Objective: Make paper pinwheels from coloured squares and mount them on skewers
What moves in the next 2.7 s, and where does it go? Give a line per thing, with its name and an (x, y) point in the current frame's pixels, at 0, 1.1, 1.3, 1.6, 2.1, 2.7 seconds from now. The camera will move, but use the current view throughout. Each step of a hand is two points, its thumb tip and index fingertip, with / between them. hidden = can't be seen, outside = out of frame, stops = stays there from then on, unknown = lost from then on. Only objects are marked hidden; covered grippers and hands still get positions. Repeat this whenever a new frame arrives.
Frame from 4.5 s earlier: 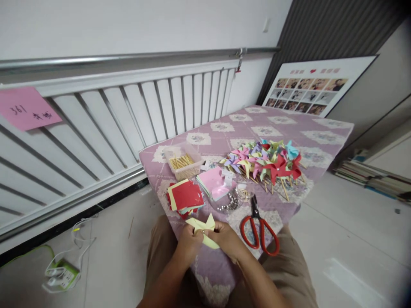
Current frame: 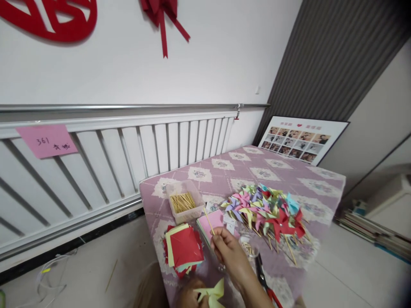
yellow paper pinwheel: hidden (225, 283) (226, 288) (221, 295) (217, 296) (217, 298)
wooden skewer: (211, 226) (241, 289) (239, 292) (234, 299) (230, 303) (230, 307)
right hand: (212, 231)/(213, 240) (249, 301)/outside (250, 305)/outside outside outside outside

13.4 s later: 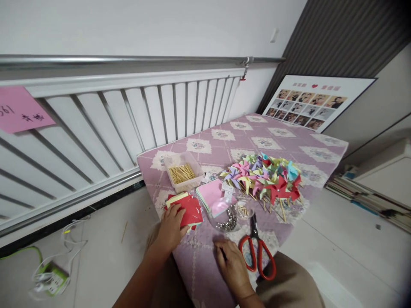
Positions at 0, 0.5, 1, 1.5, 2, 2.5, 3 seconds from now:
red paper square: (189, 210) (190, 209) (183, 203) (202, 229) (212, 253) (222, 251) (218, 251)
left hand: (186, 225)/(186, 210) (185, 222)/(186, 213) (178, 211)/(183, 206) (187, 237)/(200, 228) (197, 256)/(213, 256) (210, 274)/(214, 266) (208, 243)/(208, 240)
right hand: (219, 248)/(214, 247) (219, 248)/(214, 246) (219, 248)/(214, 247) (218, 248)/(215, 247) (220, 259)/(217, 251) (229, 259)/(227, 251) (228, 258)/(224, 259)

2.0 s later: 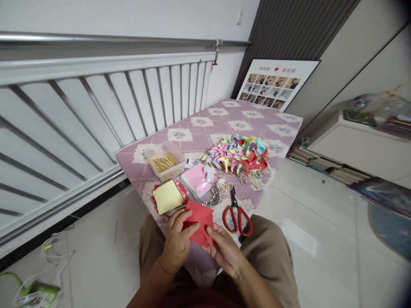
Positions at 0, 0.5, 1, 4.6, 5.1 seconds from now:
red paper square: (198, 224) (207, 220) (204, 222) (199, 219) (197, 219)
red-handled scissors: (235, 210) (235, 210) (235, 210) (224, 262) (224, 262)
left hand: (186, 230)/(200, 226) (199, 242)/(202, 235) (195, 218)/(195, 215) (192, 221)/(189, 218) (191, 221)/(189, 217)
right hand: (205, 227)/(202, 222) (212, 225)/(211, 219) (212, 225)/(210, 227) (222, 263)/(214, 263) (220, 265)/(217, 269)

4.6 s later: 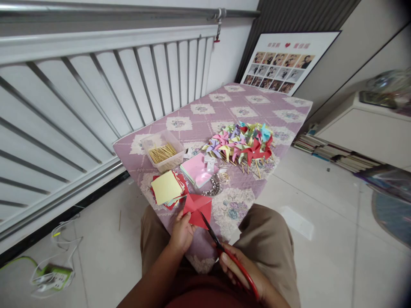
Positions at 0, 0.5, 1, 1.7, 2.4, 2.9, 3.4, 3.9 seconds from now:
red paper square: (198, 210) (197, 210) (197, 209) (197, 209) (197, 209) (195, 212) (208, 240) (212, 233)
red-handled scissors: (223, 251) (223, 251) (222, 251) (222, 250) (223, 251) (243, 255) (238, 244) (233, 234)
left hand: (191, 211)/(188, 208) (190, 211)/(188, 208) (191, 211)/(189, 207) (191, 211)/(189, 208) (191, 211)/(190, 208) (188, 212)/(186, 207) (200, 227)/(200, 230) (193, 237)/(210, 229)
right hand: (221, 253)/(214, 251) (219, 254)/(216, 258) (219, 257)/(215, 258) (218, 256)/(213, 257) (218, 255)/(213, 257) (250, 266)/(228, 249) unknown

